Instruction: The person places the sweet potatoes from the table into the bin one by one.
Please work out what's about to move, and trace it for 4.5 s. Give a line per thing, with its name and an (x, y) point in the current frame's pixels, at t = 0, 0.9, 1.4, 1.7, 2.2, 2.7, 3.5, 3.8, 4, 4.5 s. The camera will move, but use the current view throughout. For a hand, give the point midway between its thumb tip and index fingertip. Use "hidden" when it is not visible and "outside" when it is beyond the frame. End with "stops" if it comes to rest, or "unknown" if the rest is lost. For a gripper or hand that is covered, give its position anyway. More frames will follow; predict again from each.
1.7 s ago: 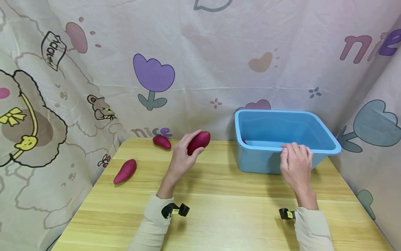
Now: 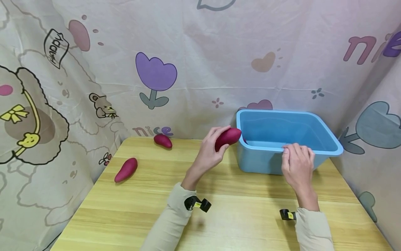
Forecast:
purple-red sweet potato: (228, 139) (247, 134) (256, 133) (260, 136) hidden hidden hidden hidden hidden hidden
left hand: (227, 136) (245, 133) (253, 132) (257, 134) (259, 138) (252, 141) (223, 149) (213, 148) (205, 145) (192, 143)

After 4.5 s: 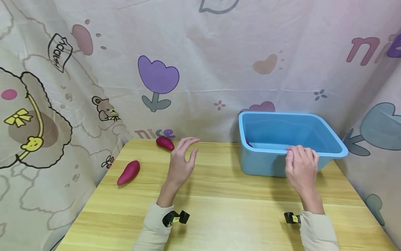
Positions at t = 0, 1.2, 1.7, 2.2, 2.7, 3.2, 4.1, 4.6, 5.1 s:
purple-red sweet potato: (129, 173) (129, 173) (129, 173) (130, 172) (131, 171) (131, 168) (130, 166) (131, 159) (133, 153)
left hand: (194, 145) (161, 144) (145, 148) (132, 153) (127, 161) (127, 166) (127, 165) (127, 157) (129, 150)

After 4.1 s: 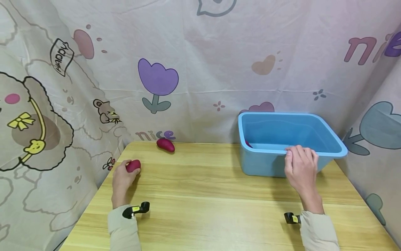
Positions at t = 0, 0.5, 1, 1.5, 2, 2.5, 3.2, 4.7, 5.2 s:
purple-red sweet potato: (131, 167) (132, 161) (134, 154) (138, 150) (141, 148) (148, 148) (157, 147) (179, 149) (188, 149)
left hand: (128, 166) (128, 159) (130, 152) (134, 147) (138, 146) (144, 145) (156, 145) (178, 147) (187, 147)

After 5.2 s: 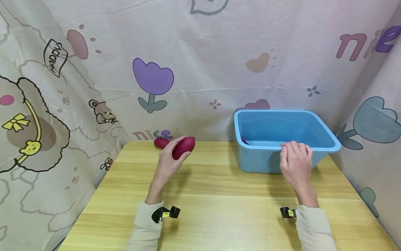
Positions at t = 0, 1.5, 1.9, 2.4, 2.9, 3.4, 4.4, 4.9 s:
purple-red sweet potato: (184, 147) (214, 142) (223, 140) (236, 136) (248, 134) (257, 136) (255, 145) (255, 145)
left hand: (183, 146) (215, 140) (223, 139) (236, 135) (248, 133) (256, 135) (251, 139) (230, 138)

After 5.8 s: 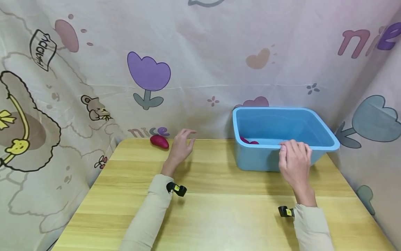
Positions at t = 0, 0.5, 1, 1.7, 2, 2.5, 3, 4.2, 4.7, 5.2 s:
purple-red sweet potato: (160, 142) (160, 142) (161, 142) (161, 143) (161, 144) (161, 145) (160, 145) (161, 142) (165, 139) (167, 136)
left hand: (191, 136) (173, 137) (159, 140) (156, 144) (155, 144) (157, 145) (154, 144) (158, 140) (159, 136) (162, 134)

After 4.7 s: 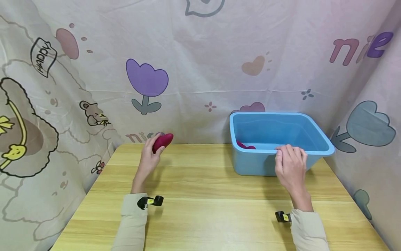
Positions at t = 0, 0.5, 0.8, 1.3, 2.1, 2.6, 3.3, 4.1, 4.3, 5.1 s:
purple-red sweet potato: (162, 143) (165, 140) (168, 138) (173, 137) (187, 137) (199, 139) (214, 136) (232, 133) (236, 134) (250, 137)
left hand: (157, 141) (160, 139) (163, 137) (167, 136) (181, 137) (193, 139) (209, 136) (227, 134) (231, 134) (245, 136)

